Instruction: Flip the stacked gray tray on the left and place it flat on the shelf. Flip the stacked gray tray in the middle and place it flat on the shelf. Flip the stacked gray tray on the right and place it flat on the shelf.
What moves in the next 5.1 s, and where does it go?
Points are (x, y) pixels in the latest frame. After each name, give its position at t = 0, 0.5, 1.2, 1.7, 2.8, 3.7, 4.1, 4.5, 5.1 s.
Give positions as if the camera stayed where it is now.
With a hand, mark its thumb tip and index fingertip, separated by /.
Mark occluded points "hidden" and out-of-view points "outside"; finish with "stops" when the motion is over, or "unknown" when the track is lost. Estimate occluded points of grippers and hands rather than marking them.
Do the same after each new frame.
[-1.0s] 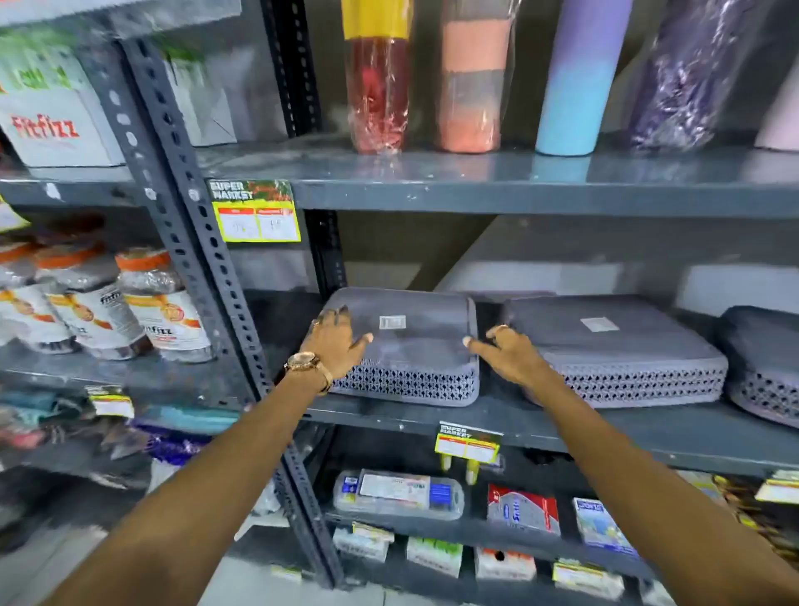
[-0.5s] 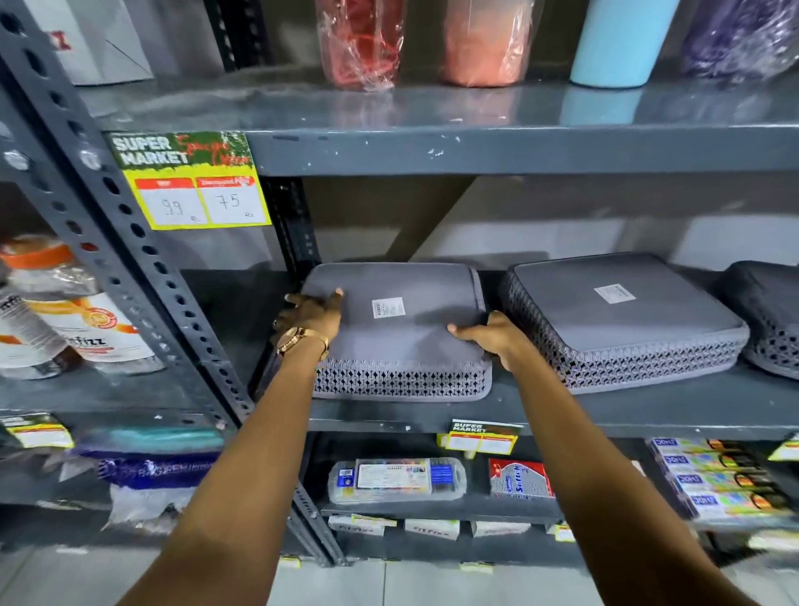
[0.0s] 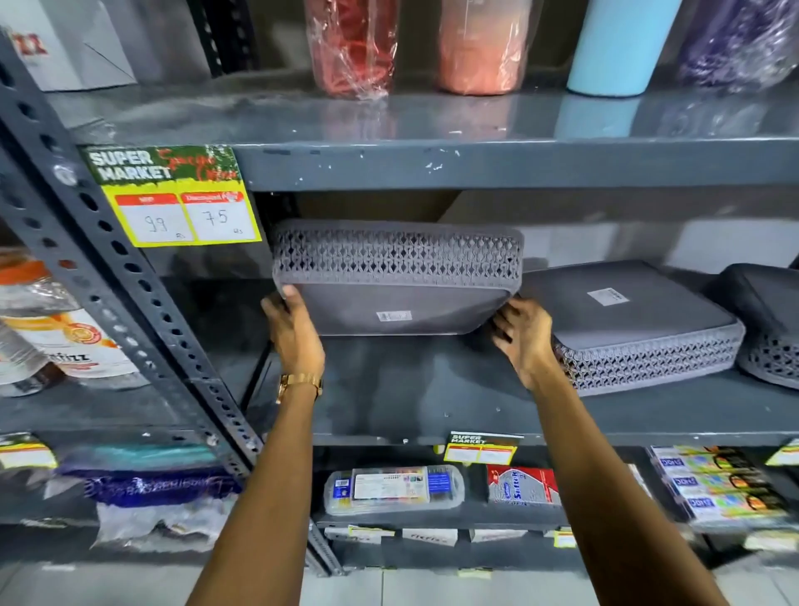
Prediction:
stack of gray perforated trays: (397, 279) (406, 350) (346, 342) stops
stack of gray perforated trays: (624, 325) (624, 325) (624, 325) (625, 325) (637, 344) (681, 344) stops
stack of gray perforated trays: (767, 322) (767, 322) (767, 322) (767, 322) (767, 322) outside outside outside outside
left hand: (279, 285)/(280, 291) (309, 320)/(320, 340) (509, 300)/(481, 285) (574, 290)/(544, 325) (568, 360)/(519, 350) outside/(779, 284) outside/(772, 245) unknown
right hand: (510, 301)/(495, 293) (487, 333)/(497, 344) (606, 291)/(593, 292) (678, 283)/(677, 297) (744, 315)/(721, 320) outside outside unknown

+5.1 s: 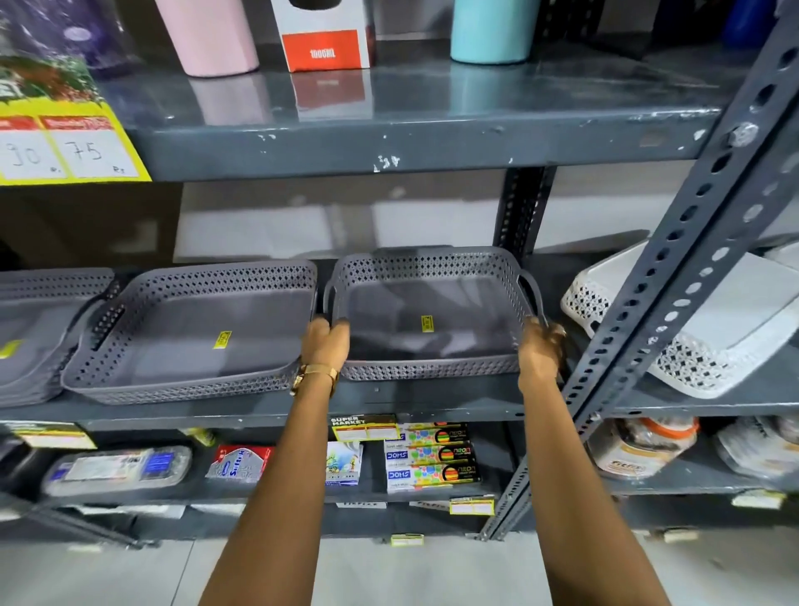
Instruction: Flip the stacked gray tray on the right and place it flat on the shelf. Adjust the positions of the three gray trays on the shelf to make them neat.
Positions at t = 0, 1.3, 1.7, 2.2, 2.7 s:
stack of gray perforated trays: (35, 335) (50, 337) (67, 314) (56, 330) (42, 344)
stack of gray perforated trays: (200, 331) (192, 328) (206, 299) (195, 327) (187, 342)
stack of gray perforated trays: (431, 314) (457, 314) (456, 295) (465, 323) (466, 331)
left hand: (344, 320)/(349, 332) (87, 354)/(80, 327) (107, 320)/(96, 291) (84, 351)/(79, 321) (74, 369)/(69, 339)
right hand: (531, 319)/(530, 325) (299, 336)/(321, 335) (304, 304)/(325, 301) (299, 343)/(321, 341) (292, 353)/(313, 349)

